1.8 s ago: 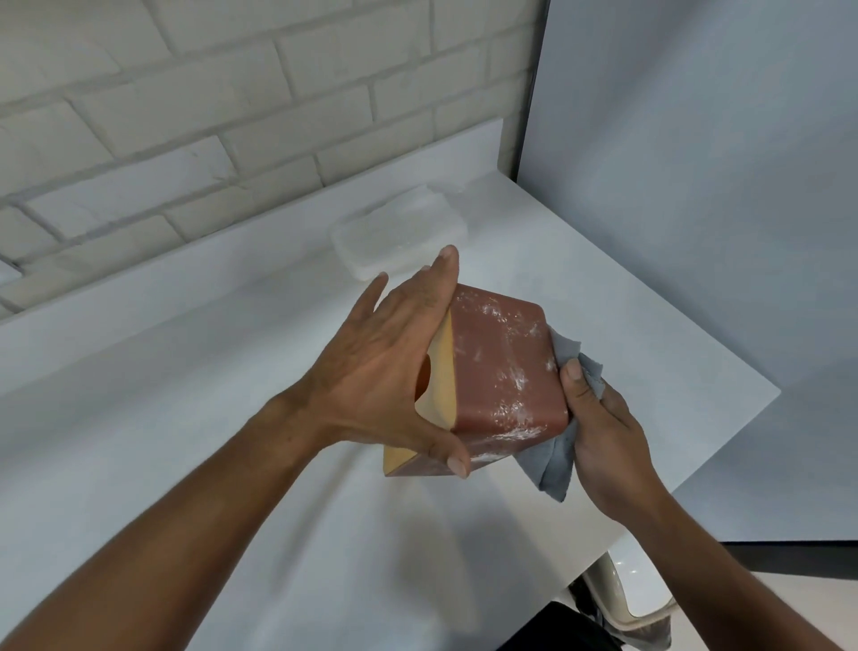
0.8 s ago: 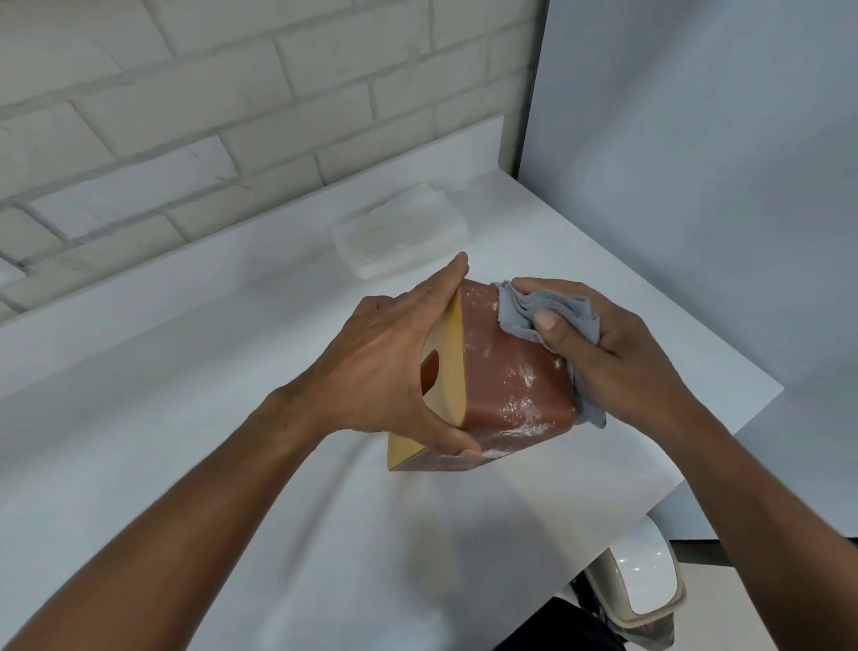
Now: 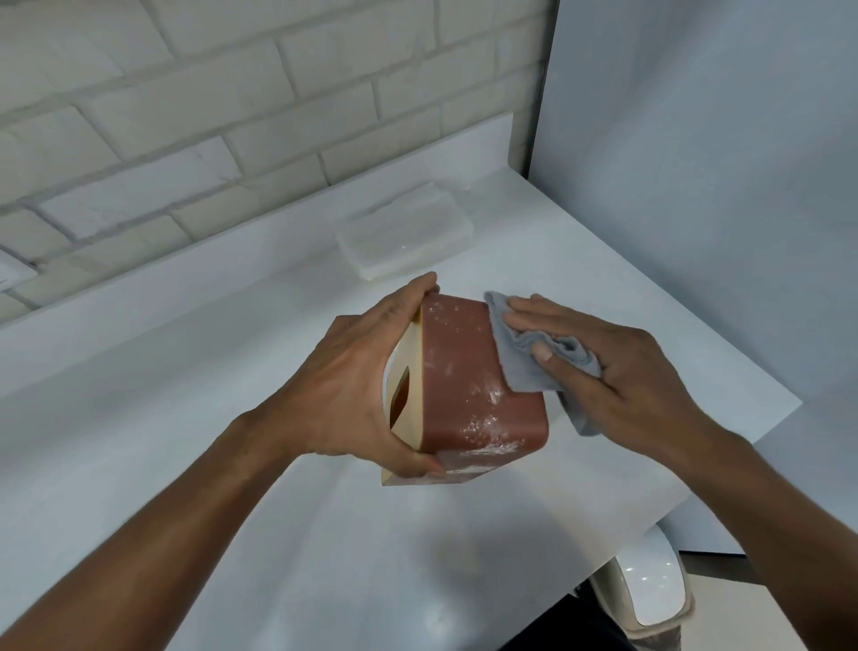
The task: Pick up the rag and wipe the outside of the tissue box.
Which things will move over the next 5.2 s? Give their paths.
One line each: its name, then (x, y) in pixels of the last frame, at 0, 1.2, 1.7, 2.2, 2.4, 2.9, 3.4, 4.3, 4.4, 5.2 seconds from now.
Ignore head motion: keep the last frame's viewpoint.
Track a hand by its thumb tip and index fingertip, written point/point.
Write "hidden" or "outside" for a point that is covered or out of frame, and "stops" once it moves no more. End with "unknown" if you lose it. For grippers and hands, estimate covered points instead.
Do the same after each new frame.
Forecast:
gray rag: (539, 354) (521, 341) (524, 341) (501, 346) (506, 342) (521, 344) (495, 381) (523, 374) (533, 372) (503, 340)
left hand: (447, 475)/(436, 276) (461, 478)/(453, 276) (473, 477)/(468, 281) (475, 463)/(459, 281) (485, 457)/(467, 282) (475, 456)/(449, 274) (473, 454)/(452, 278) (466, 457)/(445, 277) stops
right hand: (537, 342)/(514, 309) (520, 335)/(497, 294) (518, 338)/(500, 294) (490, 363)/(466, 311) (495, 356)/(476, 302) (519, 339)/(499, 301) (477, 412)/(449, 353) (521, 372)/(498, 331) (535, 355)/(508, 321) (498, 343)/(484, 301)

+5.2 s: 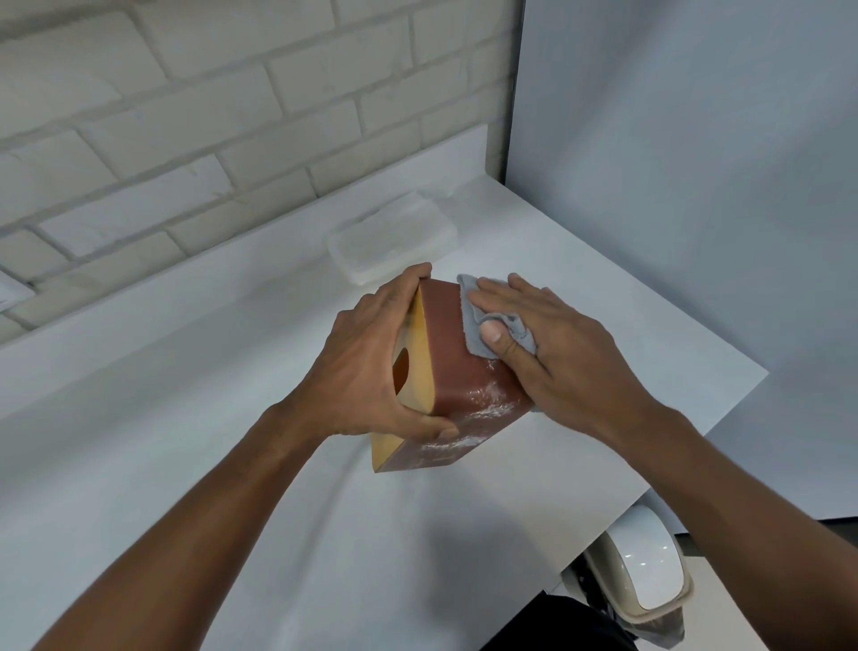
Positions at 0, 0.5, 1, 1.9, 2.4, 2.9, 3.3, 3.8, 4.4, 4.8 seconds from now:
gray rag: (493, 322) (493, 354) (514, 353) (545, 410) (517, 370) (512, 402) (493, 394) (523, 390) (521, 353) (509, 346)
right hand: (489, 323)/(473, 289) (492, 354)/(467, 318) (515, 345)/(485, 311) (550, 401)/(530, 344) (520, 362)/(496, 328) (521, 405)/(495, 358) (501, 401)/(476, 355) (528, 370)/(501, 335) (523, 331)/(496, 303) (506, 333)/(482, 304)

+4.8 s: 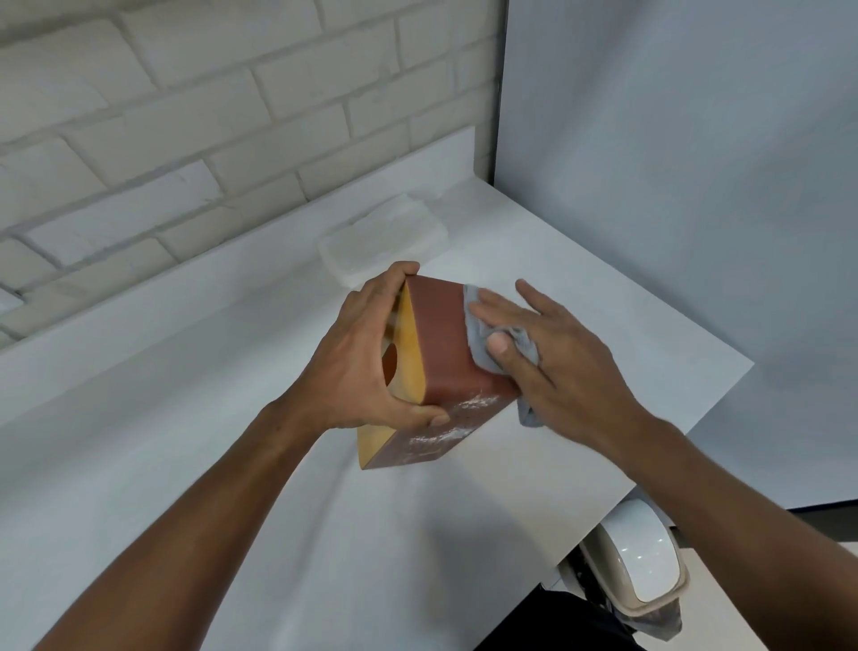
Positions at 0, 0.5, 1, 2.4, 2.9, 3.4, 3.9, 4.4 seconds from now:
brown tissue box with wooden lid: (437, 370) (431, 370) (428, 371) (416, 380) (403, 386) (401, 396) (407, 408) (415, 424)
gray rag: (500, 342) (517, 387) (494, 411) (527, 388) (552, 311) (525, 351) (464, 337) (489, 371)
left hand: (454, 412)/(422, 270) (455, 409)/(420, 269) (449, 410)/(414, 269) (417, 320)/(369, 252) (397, 287)/(353, 264) (391, 279)/(377, 267) (376, 279)/(379, 280) (435, 363)/(390, 284)
right hand: (496, 329)/(473, 302) (526, 362)/(496, 335) (504, 417)/(479, 367) (551, 324)/(528, 358) (571, 320)/(569, 307) (539, 339)/(526, 314) (462, 356)/(455, 306) (484, 359)/(472, 354)

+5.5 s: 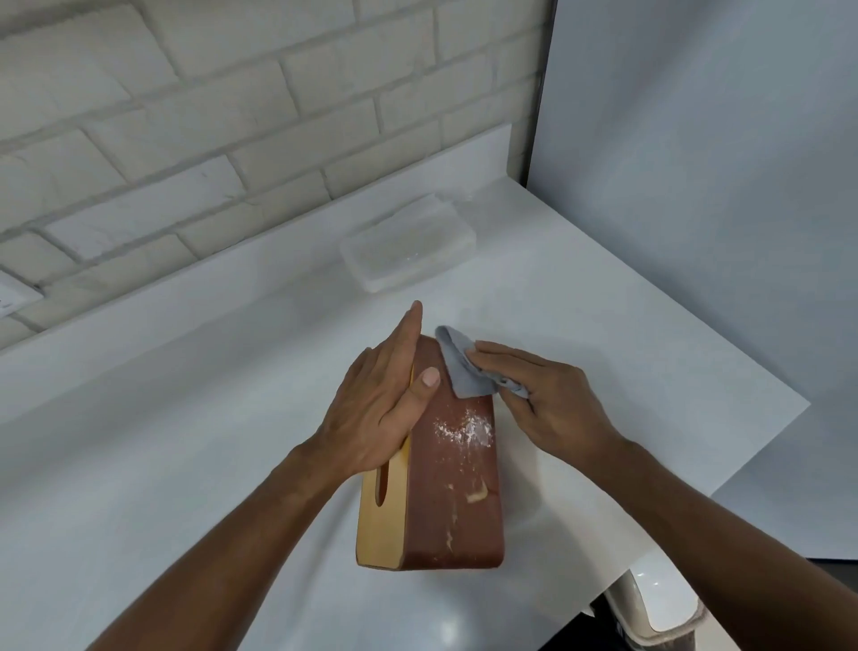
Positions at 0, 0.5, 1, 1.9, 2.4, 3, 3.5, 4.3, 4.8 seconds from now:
brown tissue box with wooden lid: (433, 460) (433, 459) (434, 453) (436, 452) (437, 450) (438, 455) (433, 458) (424, 456) (410, 447)
gray rag: (468, 368) (459, 372) (462, 361) (473, 362) (455, 358) (453, 352) (490, 382) (497, 440) (484, 405)
left hand: (434, 368)/(418, 306) (439, 362)/(418, 302) (432, 360)/(417, 298) (433, 370)/(421, 295) (422, 368)/(409, 295) (434, 366)/(425, 293) (437, 368)/(434, 296) (431, 369)/(432, 298) (412, 363)/(417, 295)
right hand: (497, 382)/(476, 350) (490, 388)/(463, 362) (486, 379)/(462, 340) (452, 327)/(445, 335) (431, 325)/(443, 340) (433, 331)/(442, 339) (481, 356)/(480, 355) (498, 415)/(477, 391) (488, 382)/(463, 359)

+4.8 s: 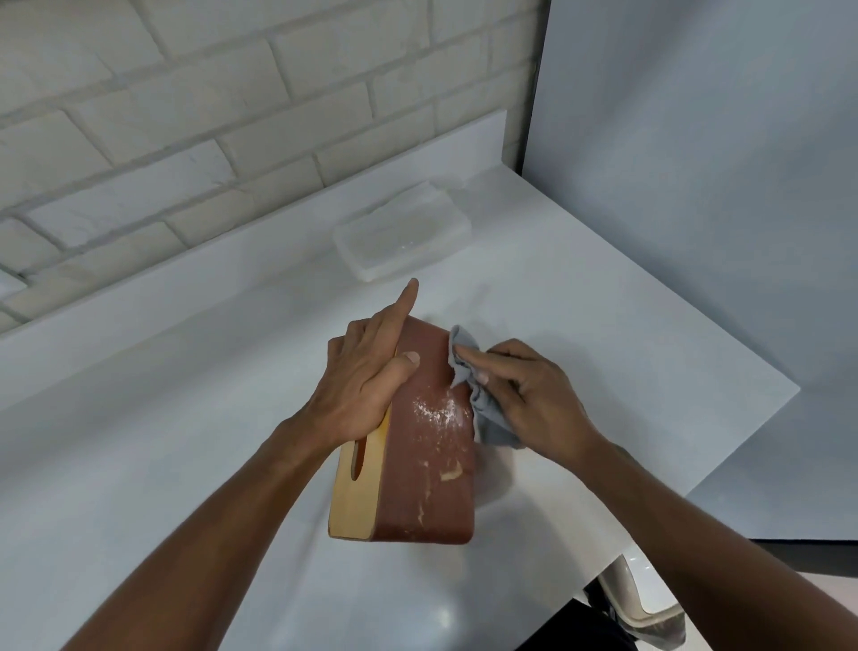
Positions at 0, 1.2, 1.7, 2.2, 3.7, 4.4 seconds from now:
brown tissue box with wooden lid: (408, 435) (396, 418) (395, 416) (396, 419) (391, 416) (390, 413)
gray rag: (481, 392) (452, 373) (443, 375) (451, 375) (431, 370) (439, 406)
left hand: (409, 350)/(413, 282) (402, 336)/(400, 274) (385, 336)/(382, 273) (401, 336)/(401, 272) (375, 316)/(385, 276) (371, 312)/(383, 276)
right hand: (484, 369)/(459, 347) (472, 389)/(446, 347) (459, 389)/(432, 344) (475, 386)/(442, 349) (440, 389)/(419, 353) (454, 425)/(431, 389)

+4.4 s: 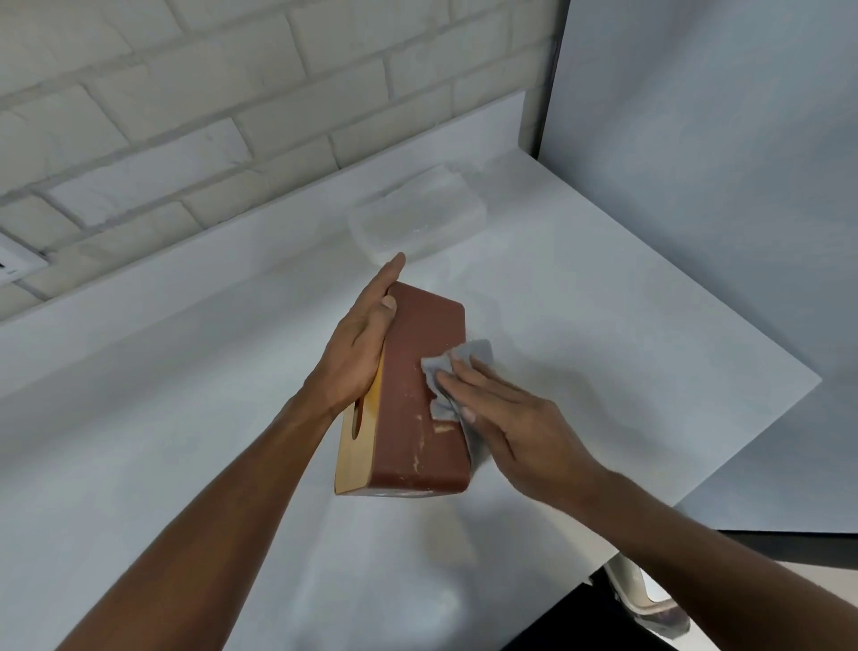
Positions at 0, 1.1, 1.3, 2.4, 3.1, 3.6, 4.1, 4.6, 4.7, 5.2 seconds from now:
gray rag: (454, 388) (466, 403) (462, 402) (463, 416) (459, 451) (451, 442) (465, 456) (459, 472) (460, 423) (450, 376)
left hand: (388, 294)/(399, 257) (392, 298)/(404, 261) (410, 297)/(401, 255) (428, 356)/(406, 273) (420, 328)/(403, 259) (407, 321)/(379, 260) (436, 328)/(411, 257) (417, 328)/(400, 256) (430, 329)/(409, 257) (431, 330)/(410, 256)
right hand: (470, 407)/(446, 372) (475, 393)/(454, 362) (471, 395)/(452, 353) (474, 410)/(456, 365) (457, 477)/(452, 388) (451, 470)/(449, 383) (471, 470)/(467, 391) (462, 492)/(458, 405) (464, 432)/(464, 362) (444, 388)/(457, 326)

